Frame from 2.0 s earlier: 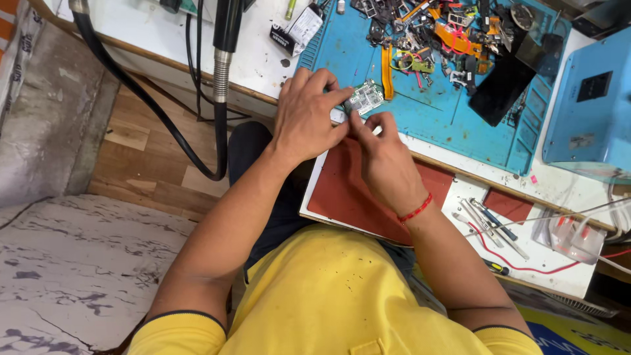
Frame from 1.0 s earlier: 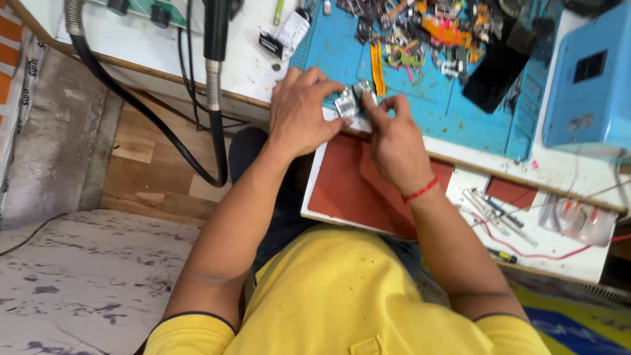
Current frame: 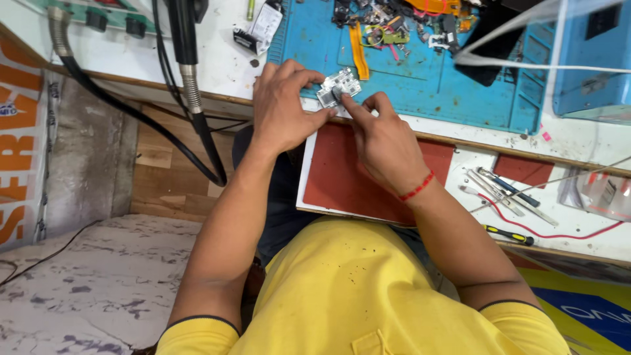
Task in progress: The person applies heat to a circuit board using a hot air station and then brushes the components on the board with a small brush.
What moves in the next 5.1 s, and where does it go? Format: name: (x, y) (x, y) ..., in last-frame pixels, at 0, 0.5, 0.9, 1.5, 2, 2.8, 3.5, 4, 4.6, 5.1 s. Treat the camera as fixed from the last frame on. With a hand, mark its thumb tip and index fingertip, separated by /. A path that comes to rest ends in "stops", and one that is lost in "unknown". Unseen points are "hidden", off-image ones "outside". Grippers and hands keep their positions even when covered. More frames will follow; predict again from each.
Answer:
small green circuit board: (338, 88) (374, 92) (401, 97) (405, 89) (403, 91) (405, 86) (407, 90) (405, 87) (400, 95) (398, 90)
small purple-handled brush: (342, 98) (537, 91) (424, 108) (415, 99) (423, 92) (418, 94) (396, 106) (402, 102) (423, 92) (424, 88)
white charging cable: (483, 41) (484, 31) outside stops
left hand: (329, 112)/(319, 81) (364, 116)/(361, 82) (388, 115)/(392, 75) (390, 114)/(392, 78) (393, 109)/(385, 85) (385, 107)/(377, 89) (385, 108)/(378, 86) (388, 108)/(379, 90) (390, 124)/(388, 84) (390, 120)/(391, 78)
right hand: (358, 127)/(342, 95) (525, 104)/(540, 77) (430, 137)/(429, 110) (414, 132)/(409, 103) (430, 130)/(422, 102) (421, 126)/(419, 97) (416, 138)/(408, 102) (412, 140)/(408, 105) (424, 133)/(413, 100) (429, 122)/(425, 91)

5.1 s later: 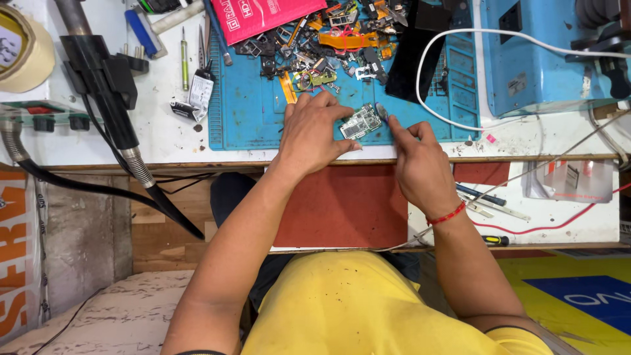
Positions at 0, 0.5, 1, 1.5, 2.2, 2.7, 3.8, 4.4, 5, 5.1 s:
small green circuit board: (361, 122) (365, 114) (371, 126) (353, 119) (352, 114) (350, 112) (355, 115) (353, 126) (355, 135) (359, 130)
small purple-handled brush: (385, 116) (371, 122) (385, 125) (374, 127) (344, 130) (354, 119) (352, 130) (372, 123) (370, 123) (358, 142)
left hand: (359, 151)/(353, 113) (355, 140)/(350, 108) (360, 144)/(358, 115) (348, 141)/(343, 116) (337, 136)/(332, 110) (343, 138)/(337, 105) (345, 137)/(332, 111) (349, 141)/(342, 118) (343, 159)/(340, 148) (343, 157)/(342, 146)
right hand: (397, 147)/(387, 119) (395, 164)/(379, 133) (389, 166)/(380, 131) (384, 162)/(376, 132) (371, 165)/(353, 127) (380, 144)/(363, 115) (379, 146)/(358, 117) (385, 150)/(372, 123) (379, 158)/(367, 132) (378, 165)/(364, 138)

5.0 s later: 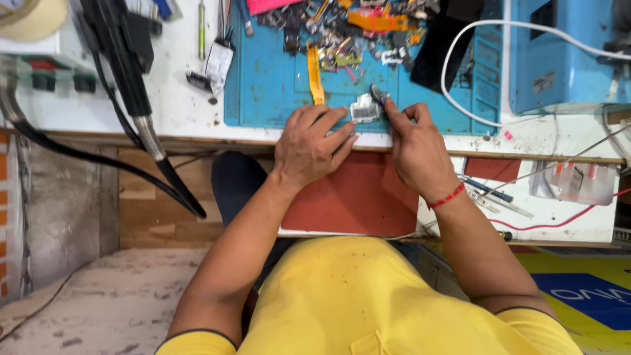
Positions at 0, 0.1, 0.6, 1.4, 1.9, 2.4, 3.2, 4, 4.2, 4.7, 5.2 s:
small purple-handled brush: (382, 99) (368, 117) (389, 99) (377, 97) (375, 108) (361, 116) (380, 89) (374, 115) (364, 117) (377, 103) (374, 93)
right hand: (388, 136)/(378, 107) (387, 143)/(374, 114) (397, 146)/(382, 112) (385, 138)/(374, 107) (388, 127)/(377, 99) (383, 142)/(368, 114) (394, 130)/(380, 101) (390, 142)/(378, 115) (387, 145)/(373, 115) (386, 141)/(371, 112) (388, 127)/(378, 100)

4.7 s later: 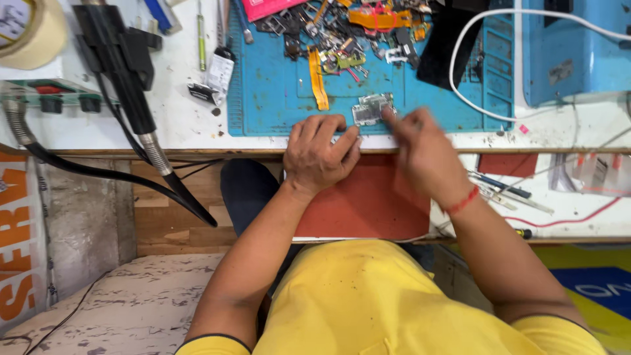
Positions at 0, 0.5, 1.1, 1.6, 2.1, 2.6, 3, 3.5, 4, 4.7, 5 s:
small purple-handled brush: (385, 112) (382, 102) (375, 113) (397, 112) (383, 108) (376, 126) (387, 114) (368, 125) (380, 108) (385, 108) (389, 107)
left hand: (358, 140)/(355, 132) (359, 144)/(357, 135) (360, 143)/(358, 134) (360, 143)/(358, 132) (360, 143)/(357, 134) (360, 142)/(358, 132) (358, 145)/(355, 138) (357, 145)/(355, 132) (270, 296)/(264, 295) (291, 323)/(283, 316) (289, 316)/(281, 306)
right hand: (395, 150)/(379, 121) (397, 137)/(386, 109) (395, 150)/(381, 121) (404, 156)/(389, 120) (395, 142)/(385, 114) (397, 145)/(382, 118) (397, 143)/(389, 116) (395, 146)/(377, 119) (399, 150)/(376, 120) (404, 144)/(386, 117) (406, 137)/(388, 113)

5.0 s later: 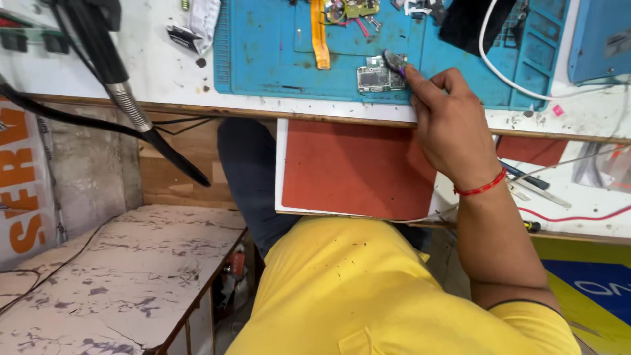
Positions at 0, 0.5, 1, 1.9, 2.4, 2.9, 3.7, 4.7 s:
small purple-handled brush: (400, 69) (369, 91) (375, 87) (384, 81) (391, 80) (383, 84) (399, 77) (377, 87)
left hand: (281, 283)/(273, 274) (274, 184)/(256, 170) (362, 101)/(367, 57) (371, 92)/(368, 55) (376, 89)/(364, 65) (371, 92)/(359, 65) (370, 91)/(353, 70) (369, 93)/(362, 51)
right hand: (416, 106)/(399, 76) (397, 125)/(382, 92) (402, 122)/(386, 88) (407, 105)/(392, 74) (417, 110)/(401, 76) (410, 112)/(393, 79) (406, 117)/(400, 81) (412, 108)/(389, 67)

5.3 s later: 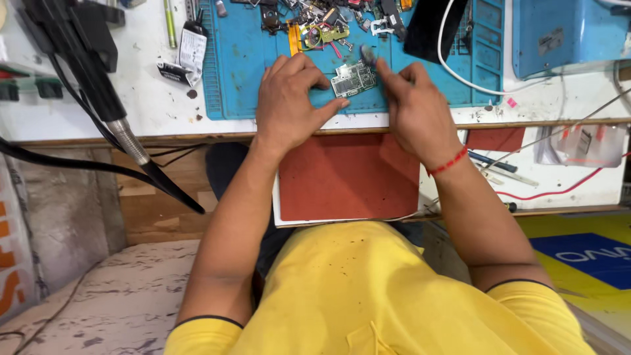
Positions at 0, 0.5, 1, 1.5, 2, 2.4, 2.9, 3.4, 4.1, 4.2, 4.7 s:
small purple-handled brush: (374, 61) (371, 68) (358, 85) (349, 89) (347, 91) (369, 68) (358, 79) (347, 91) (348, 90) (361, 79) (363, 62)
left hand: (347, 107)/(326, 92) (344, 103)/(331, 80) (341, 102)/(327, 79) (342, 98)/(327, 76) (339, 96)/(324, 74) (339, 101)/(324, 75) stops
right hand: (391, 103)/(375, 72) (383, 104)/(368, 74) (381, 105)/(363, 73) (379, 111)/(358, 78) (372, 119)/(351, 83) (385, 107)/(367, 75) (382, 106)/(359, 70) (374, 115)/(353, 81) (378, 113)/(357, 80) (379, 114)/(359, 81) (378, 108)/(359, 76)

